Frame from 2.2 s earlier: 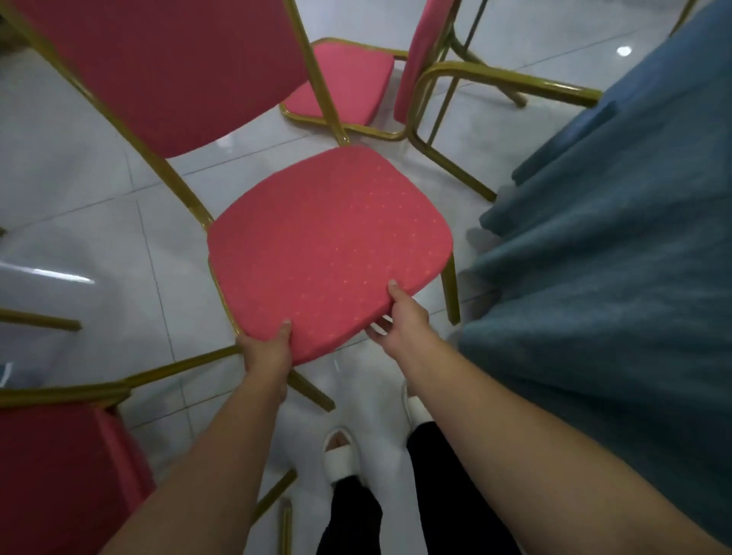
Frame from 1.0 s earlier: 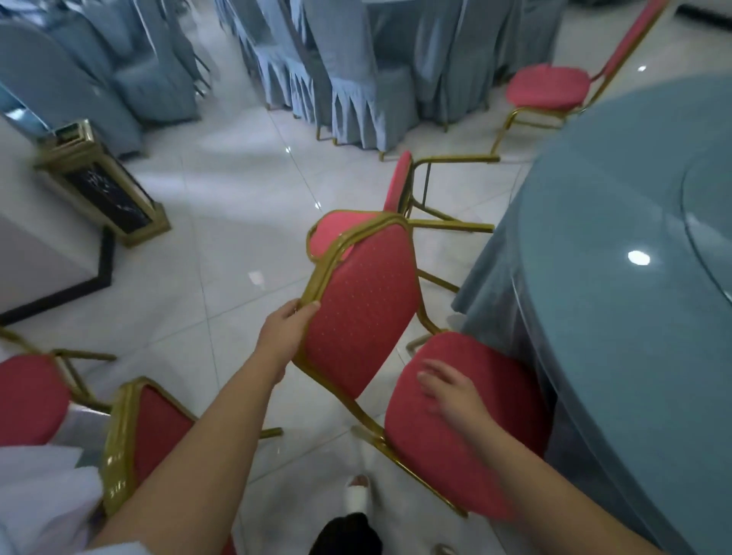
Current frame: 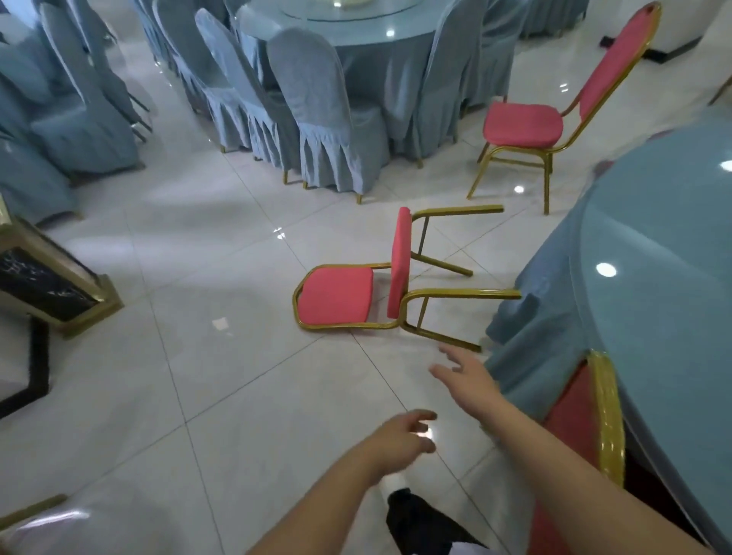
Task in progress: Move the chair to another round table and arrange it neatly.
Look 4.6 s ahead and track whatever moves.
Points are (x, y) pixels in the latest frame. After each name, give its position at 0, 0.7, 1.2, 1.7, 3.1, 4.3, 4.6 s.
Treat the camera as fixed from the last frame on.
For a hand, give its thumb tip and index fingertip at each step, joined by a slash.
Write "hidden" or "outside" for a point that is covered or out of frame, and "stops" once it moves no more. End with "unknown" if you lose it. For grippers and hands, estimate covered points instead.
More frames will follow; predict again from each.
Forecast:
red chair with gold frame: (383, 280) (383, 280) (383, 280) (383, 280) (352, 283) (342, 187) (380, 180)
left hand: (434, 445)/(439, 414) (239, 292)/(240, 287) (197, 202)/(203, 203) (222, 145)/(229, 148) (328, 267)/(327, 269) (320, 154)/(331, 157) (365, 143)/(375, 151)
right hand: (430, 362)/(438, 344) (325, 264)/(338, 262) (271, 197)/(282, 199) (278, 170)/(292, 180) (325, 310)/(319, 321) (289, 215)/(299, 224) (332, 196)/(326, 202)

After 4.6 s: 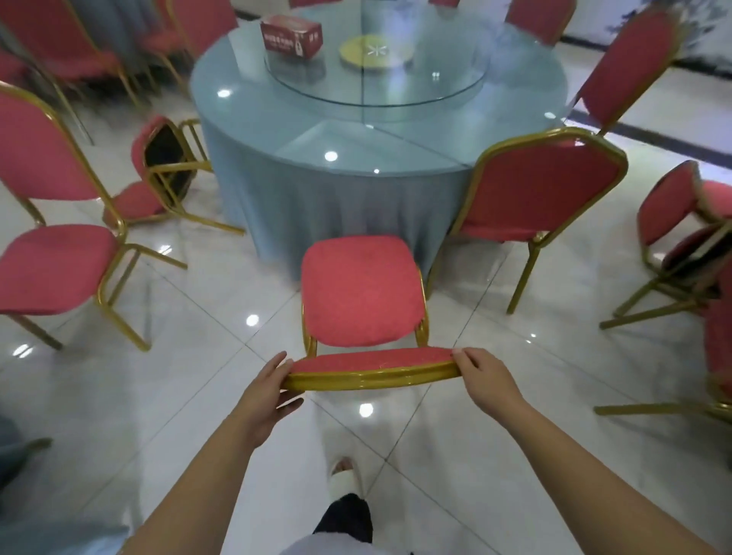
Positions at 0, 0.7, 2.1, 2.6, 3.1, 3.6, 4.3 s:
red chair with gold frame: (364, 320) (349, 256) hidden hidden hidden hidden hidden
left hand: (293, 360)/(291, 351) (249, 284)/(248, 278) outside outside outside outside outside
right hand: (456, 346)/(451, 369) (323, 226)/(321, 216) outside outside outside outside outside

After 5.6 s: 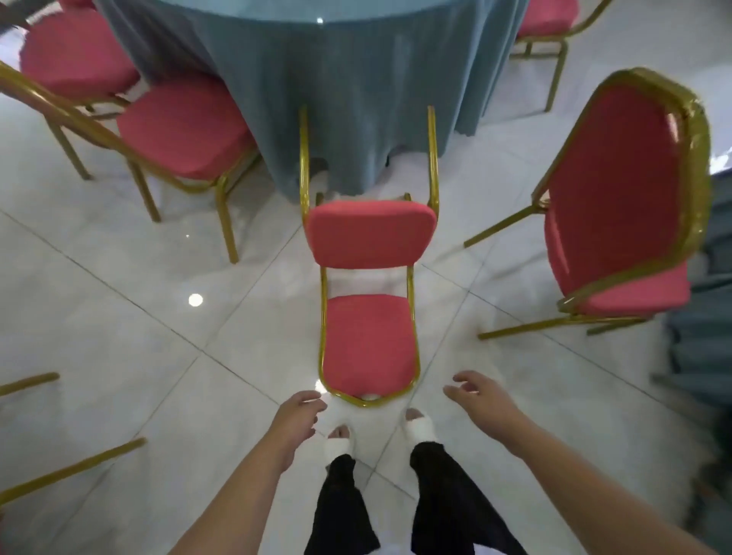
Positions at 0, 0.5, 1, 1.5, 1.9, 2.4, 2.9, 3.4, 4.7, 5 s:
red chair with gold frame: (369, 280) (369, 280) (369, 290) (367, 293) (363, 293) (358, 268) (371, 175) (427, 63) outside outside
left hand: (323, 406)/(323, 396) (321, 389)/(315, 396) (335, 364)/(325, 373) (331, 364)/(339, 365) (320, 368)/(318, 372) (288, 369)/(280, 367) (278, 250)/(272, 230) (360, 108)/(340, 66) outside outside
right hand: (443, 387)/(450, 379) (405, 381)/(421, 382) (404, 356)/(410, 368) (407, 345)/(412, 353) (395, 350)/(398, 357) (416, 361)/(428, 372) (456, 260)/(454, 252) (467, 118)/(474, 92) outside outside

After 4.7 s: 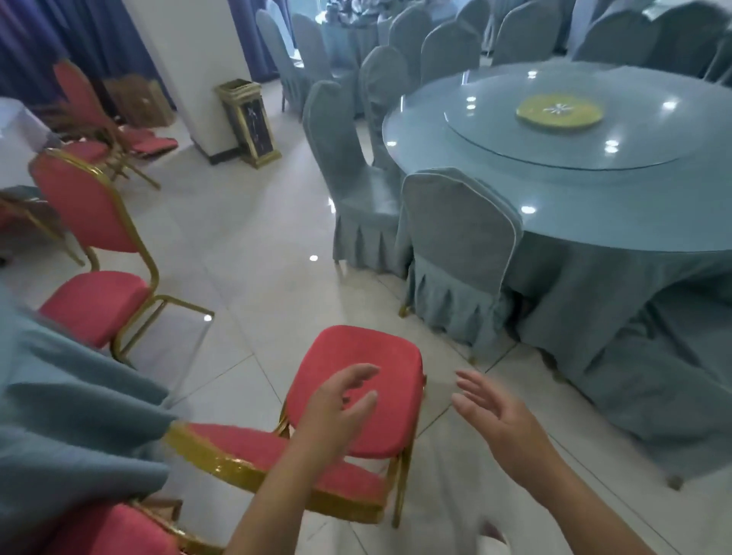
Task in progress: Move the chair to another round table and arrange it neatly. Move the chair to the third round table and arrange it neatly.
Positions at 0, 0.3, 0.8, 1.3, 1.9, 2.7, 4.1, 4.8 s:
red chair with gold frame: (332, 423) (332, 423) (334, 416) (291, 395) (165, 345) (132, 210) hidden hidden
left hand: (378, 390)/(382, 364) (345, 371)/(342, 354) (202, 491)/(212, 429) (172, 422)/(188, 405) (126, 369)/(122, 370) (214, 168)/(208, 167) (65, 122)/(53, 122) outside
right hand: (451, 397)/(451, 369) (479, 377)/(470, 356) (326, 548)/(298, 458) (295, 465)/(251, 424) (218, 291)/(209, 283) (230, 150)/(230, 148) (75, 97)/(71, 98) outside

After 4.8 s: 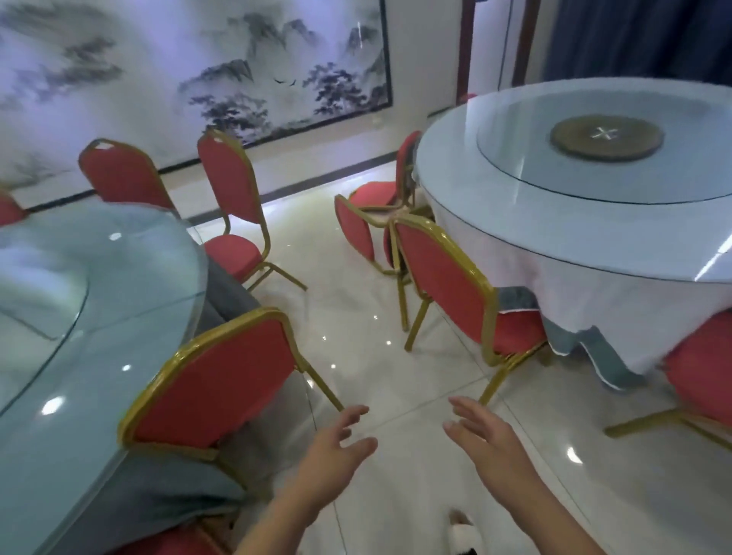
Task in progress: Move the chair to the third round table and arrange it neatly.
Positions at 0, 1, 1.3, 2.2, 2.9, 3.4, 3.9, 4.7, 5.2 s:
red chair with gold frame: (368, 238) (368, 238) (368, 238) (368, 238) (388, 235) (390, 226) (385, 191) (395, 199) (400, 197)
left hand: (373, 437)/(370, 407) (305, 201)/(302, 197) (302, 180)/(300, 179) (308, 163)/(308, 169) (333, 200)/(342, 197) (336, 186)/(341, 188) (322, 144)/(331, 141) (342, 119)/(349, 119) (342, 122)/(350, 114)
right hand: (445, 418)/(448, 396) (343, 177)/(349, 175) (341, 163)/(350, 165) (335, 152)/(345, 158) (342, 201)/(353, 205) (343, 184)/(344, 185) (342, 133)/(337, 123) (340, 155)/(350, 154) (336, 120)/(350, 124)

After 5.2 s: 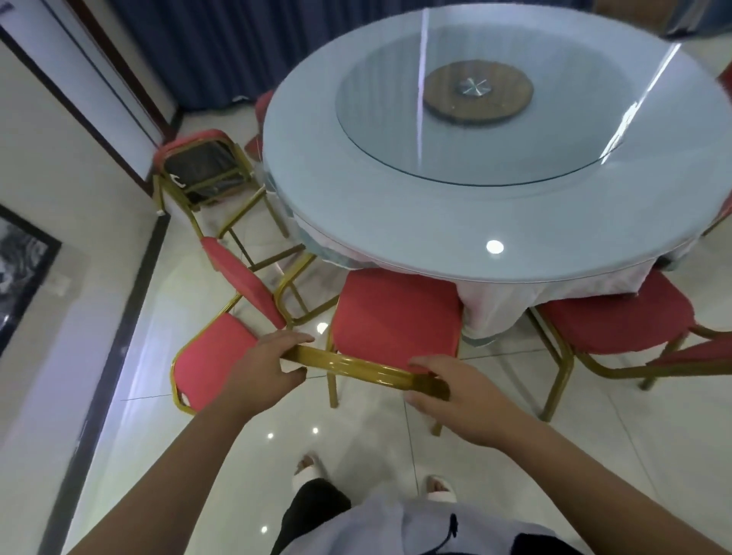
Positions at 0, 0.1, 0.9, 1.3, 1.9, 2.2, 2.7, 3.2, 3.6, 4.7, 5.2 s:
red chair with gold frame: (389, 332) (384, 326) (369, 314) stops
red chair with gold frame: (232, 320) (232, 320) (232, 320) (232, 320) (232, 320) (232, 320) (251, 322) (257, 320) (223, 302) (221, 237) (221, 237)
left hand: (303, 374)/(317, 340) (282, 369)/(288, 329) (36, 367)/(35, 352) (24, 304)/(30, 299) (65, 306)/(70, 307) (104, 330)/(109, 331) (179, 348)/(178, 346) (171, 346)/(171, 352) (102, 318)/(102, 325) (36, 208)/(51, 207) (12, 178)/(37, 184)
right hand: (404, 393)/(405, 359) (361, 376)/(362, 340) (127, 315)/(150, 300) (97, 268)/(127, 262) (109, 330)/(139, 333) (127, 362)/(150, 371) (221, 380)/(236, 395) (225, 381)/(226, 397) (169, 371)/(170, 388) (21, 220)/(57, 222) (45, 170)/(62, 172)

